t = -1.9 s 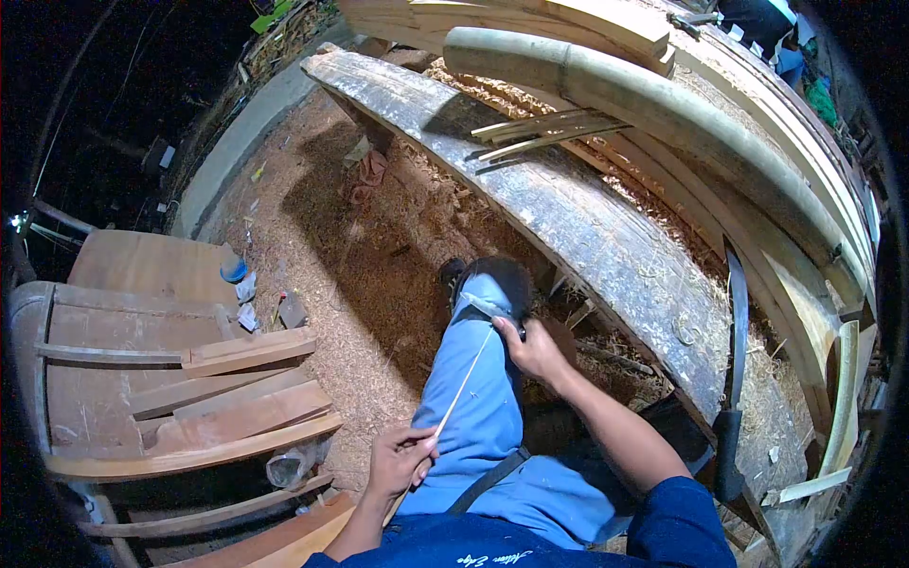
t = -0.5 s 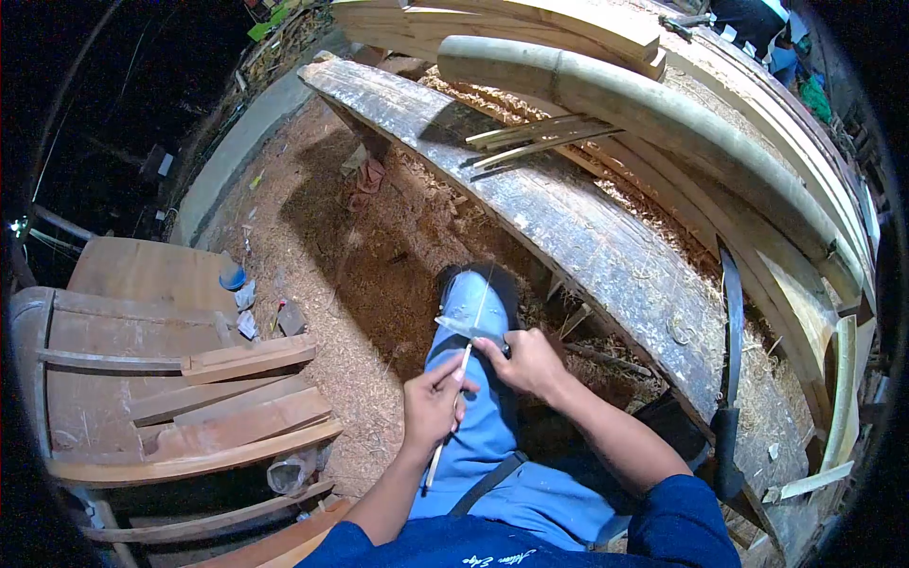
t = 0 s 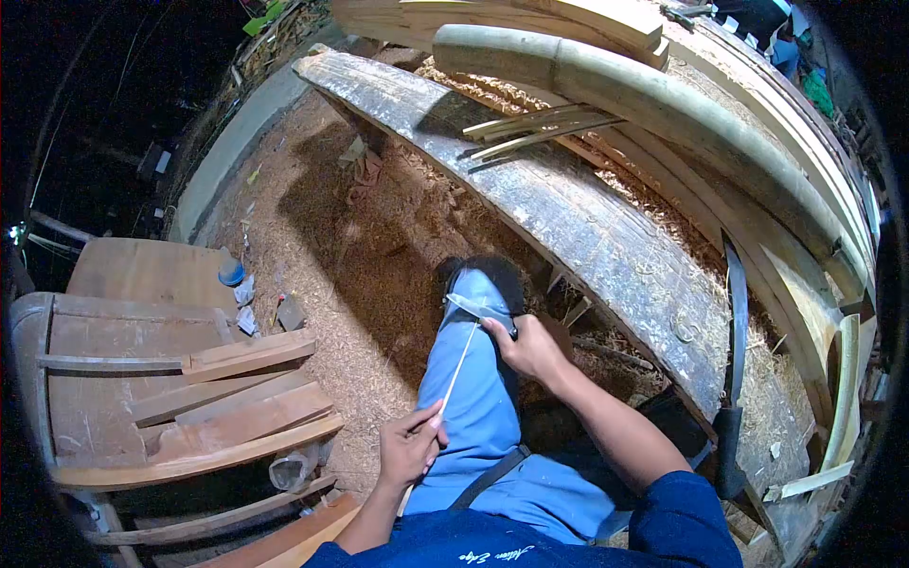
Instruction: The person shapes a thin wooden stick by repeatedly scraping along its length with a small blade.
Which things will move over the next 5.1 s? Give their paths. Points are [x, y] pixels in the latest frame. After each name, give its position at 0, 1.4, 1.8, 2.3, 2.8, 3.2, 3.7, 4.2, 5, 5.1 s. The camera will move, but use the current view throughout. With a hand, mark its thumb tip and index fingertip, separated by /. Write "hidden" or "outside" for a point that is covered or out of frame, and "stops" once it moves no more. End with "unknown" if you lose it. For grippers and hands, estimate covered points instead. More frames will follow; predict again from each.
thin wooden stick: [445, 403] [456, 395] [471, 356] [470, 365] [469, 369] [469, 370] [471, 379] [459, 369] stops
small knife: [493, 315] [496, 302] [486, 337] [484, 339] [488, 326] [487, 332] [512, 292] [504, 297] [487, 344] [486, 343]
left hand: [439, 422]/[442, 403] [455, 405]/[457, 391] [472, 347]/[479, 347] [474, 356]/[484, 353] [473, 368]/[476, 354] [473, 368]/[475, 355] [473, 383]/[473, 367] [464, 364]/[461, 350] stops
right hand: [484, 322]/[507, 342] [498, 301]/[513, 327] [481, 343]/[513, 358] [477, 348]/[515, 359] [481, 335]/[513, 353] [479, 346]/[511, 358] [508, 304]/[519, 330] [517, 315]/[506, 282] [507, 365]/[488, 337] [511, 367]/[489, 333]

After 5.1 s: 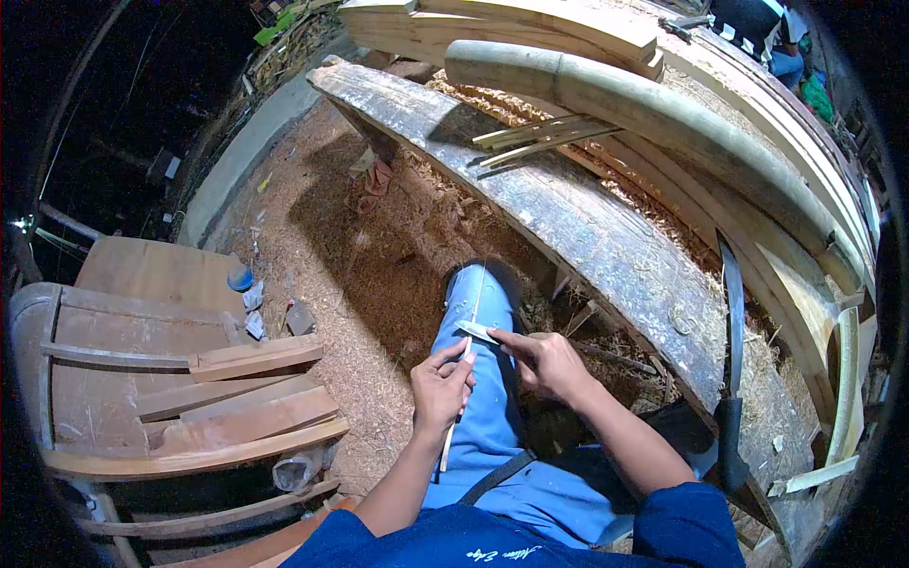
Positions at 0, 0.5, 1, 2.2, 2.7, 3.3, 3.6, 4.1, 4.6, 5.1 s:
thin wooden stick: [464, 359] [471, 370] [467, 358] [475, 364] [465, 381] [466, 370] [469, 369] [464, 372] [465, 371] [462, 397]
small knife: [493, 338] [510, 307] [494, 335] [506, 315] [507, 308] [491, 354] [498, 330] [491, 346] [492, 336] [514, 303]
left hand: [473, 357]/[470, 343] [479, 370]/[474, 355] [472, 352]/[472, 343] [476, 364]/[480, 353] [467, 381]/[468, 367] [467, 366]/[466, 353] [471, 372]/[471, 360] [466, 365]/[471, 354] [462, 374]/[466, 363] [452, 419]/[458, 405]
right hand: [517, 362]/[496, 328] [529, 330]/[510, 304] [506, 354]/[496, 330] [517, 332]/[510, 311] [521, 316]/[513, 301] [512, 365]/[493, 346] [517, 347]/[500, 326] [517, 363]/[495, 338] [519, 357]/[495, 327] [536, 335]/[516, 300]

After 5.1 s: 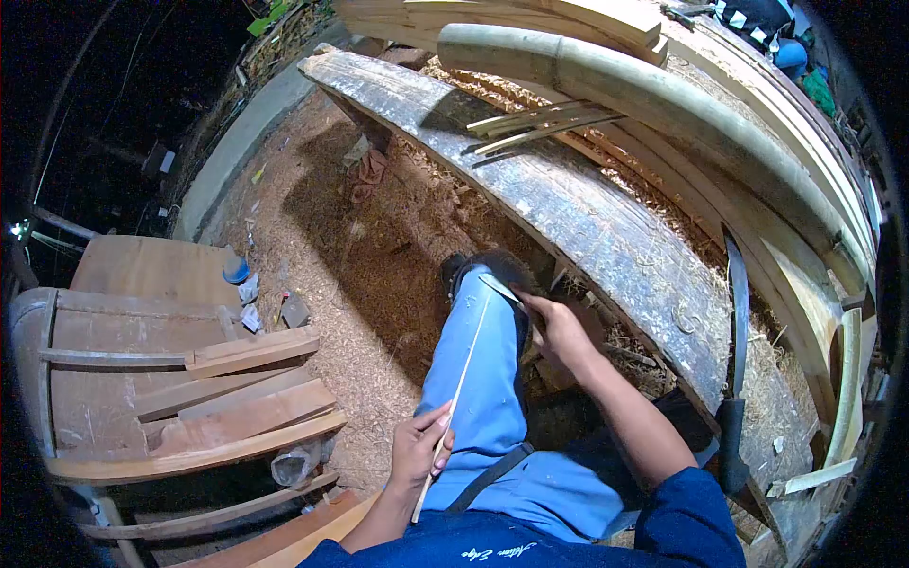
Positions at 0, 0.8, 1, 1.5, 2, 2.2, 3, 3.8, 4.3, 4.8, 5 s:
thin wooden stick: [457, 395] [454, 388] [457, 387] [455, 378] [445, 400] [455, 376] [446, 397] [451, 385] [450, 384] [446, 391] [445, 391]
small knife: [511, 297] [503, 306] [507, 298] [492, 320] [508, 298] [486, 329] [503, 301] [494, 320] [544, 289] [519, 299] [519, 300]
left hand: [447, 418]/[454, 403] [451, 407]/[452, 391] [454, 405]/[455, 389] [452, 389]/[455, 375] [441, 415]/[444, 402] [454, 384]/[456, 371] [440, 410]/[446, 398] [447, 401]/[450, 393] [446, 401]/[452, 392] [441, 402]/[446, 385] [443, 405]/[446, 386]
right hand: [534, 331]/[513, 294] [529, 334]/[505, 300] [535, 328]/[510, 292] [519, 349]/[495, 311] [528, 320]/[510, 291] [504, 345]/[487, 320] [525, 321]/[509, 296] [515, 337]/[496, 315] [554, 307]/[536, 309] [530, 312]/[535, 295] [530, 313]/[522, 287]

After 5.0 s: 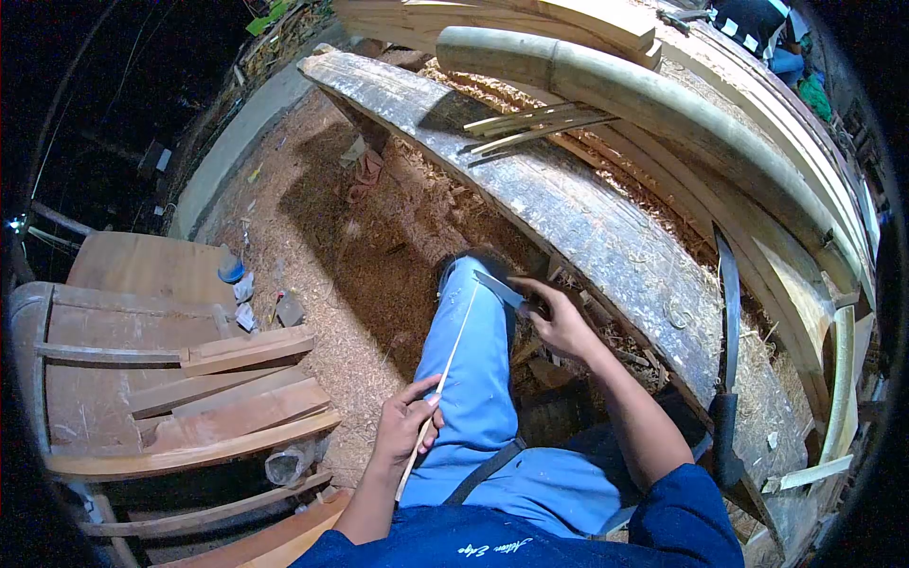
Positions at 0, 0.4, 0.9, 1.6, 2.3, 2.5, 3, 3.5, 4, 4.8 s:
small knife: [513, 297] [512, 303] [501, 321] [499, 325] [483, 347] [483, 346] [481, 354] [483, 347] [479, 353] [480, 362]
right hand: [524, 309]/[517, 284] [525, 317]/[501, 284] [516, 336]/[485, 306] [508, 336]/[483, 306] [503, 355]/[472, 329] [498, 359]/[472, 335] [489, 364]/[466, 339] [490, 357]/[469, 333] [486, 360]/[463, 337] [484, 370]/[460, 346]

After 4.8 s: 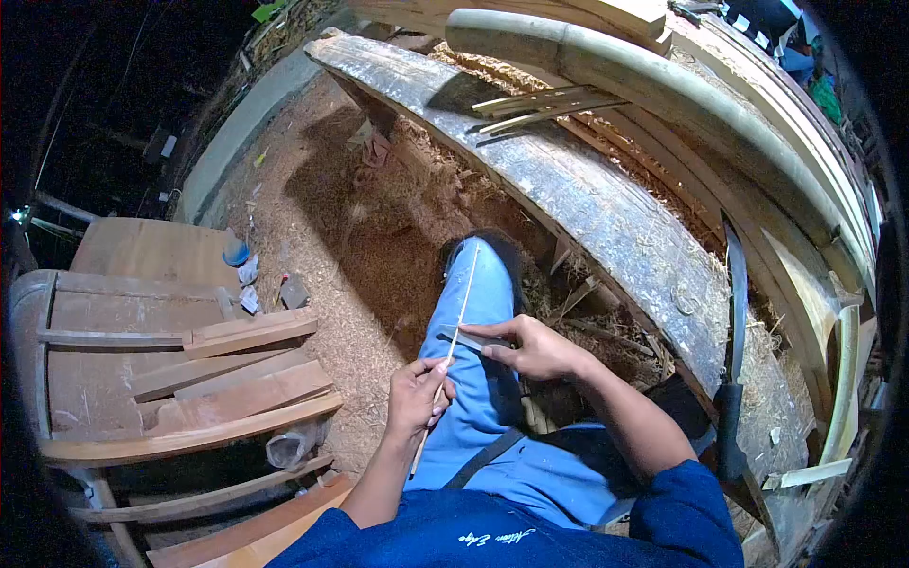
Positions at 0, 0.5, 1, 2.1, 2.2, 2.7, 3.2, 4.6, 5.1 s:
thin wooden stick: [450, 352] [456, 341] [456, 337] [464, 317] [468, 314] [482, 314] [485, 321] [447, 275] [462, 265]
small knife: [484, 342] [493, 318] [493, 319] [489, 324] [493, 321] [507, 301] [506, 307] [524, 283] [520, 299]
left hand: [444, 363]/[453, 363] [455, 367]/[458, 344] [450, 359]/[456, 344] [423, 306]/[453, 313] [426, 271]/[458, 279] [488, 222]/[498, 233] [489, 230]/[496, 241] [407, 220]/[423, 216] [435, 223]/[444, 220]
right hand: [488, 350]/[465, 326] [496, 329]/[477, 299] [495, 329]/[480, 304] [494, 326]/[489, 324] [497, 325]/[501, 330] [509, 296]/[521, 311] [505, 306]/[523, 327] [499, 302]/[517, 311] [491, 322]/[501, 314]

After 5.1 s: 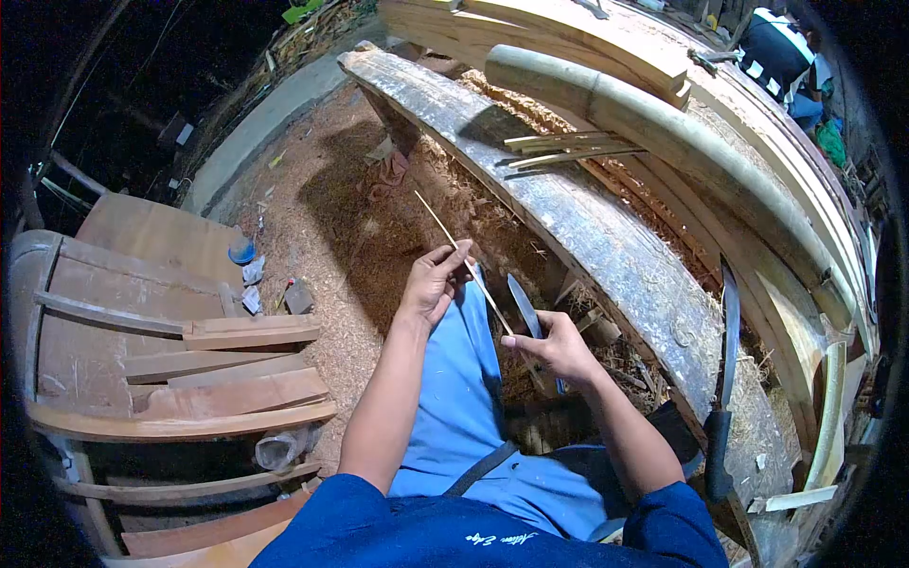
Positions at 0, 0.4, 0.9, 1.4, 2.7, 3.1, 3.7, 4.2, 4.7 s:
thin wooden stick: [483, 288] [486, 284] [480, 288] [437, 284] [417, 354] [437, 338] [454, 338] [451, 341] [454, 383]
small knife: [534, 324] [537, 319] [544, 305] [550, 302] [535, 287] [505, 335] [485, 344] [477, 337] [515, 297]
left hand: [462, 247]/[469, 244] [476, 260]/[481, 252] [478, 264]/[485, 257] [419, 273]/[424, 266] [395, 369]/[398, 369] [427, 368]/[439, 370] [454, 347]/[465, 348] [446, 371]/[457, 374] [434, 424]/[448, 428]
right hand: [507, 343]/[515, 336] [510, 333]/[516, 331] [520, 310]/[525, 319] [530, 309]/[540, 329] [516, 292]/[516, 321] [496, 340]/[484, 320] [494, 357]/[481, 338] [495, 352]/[480, 333] [523, 321]/[515, 292]

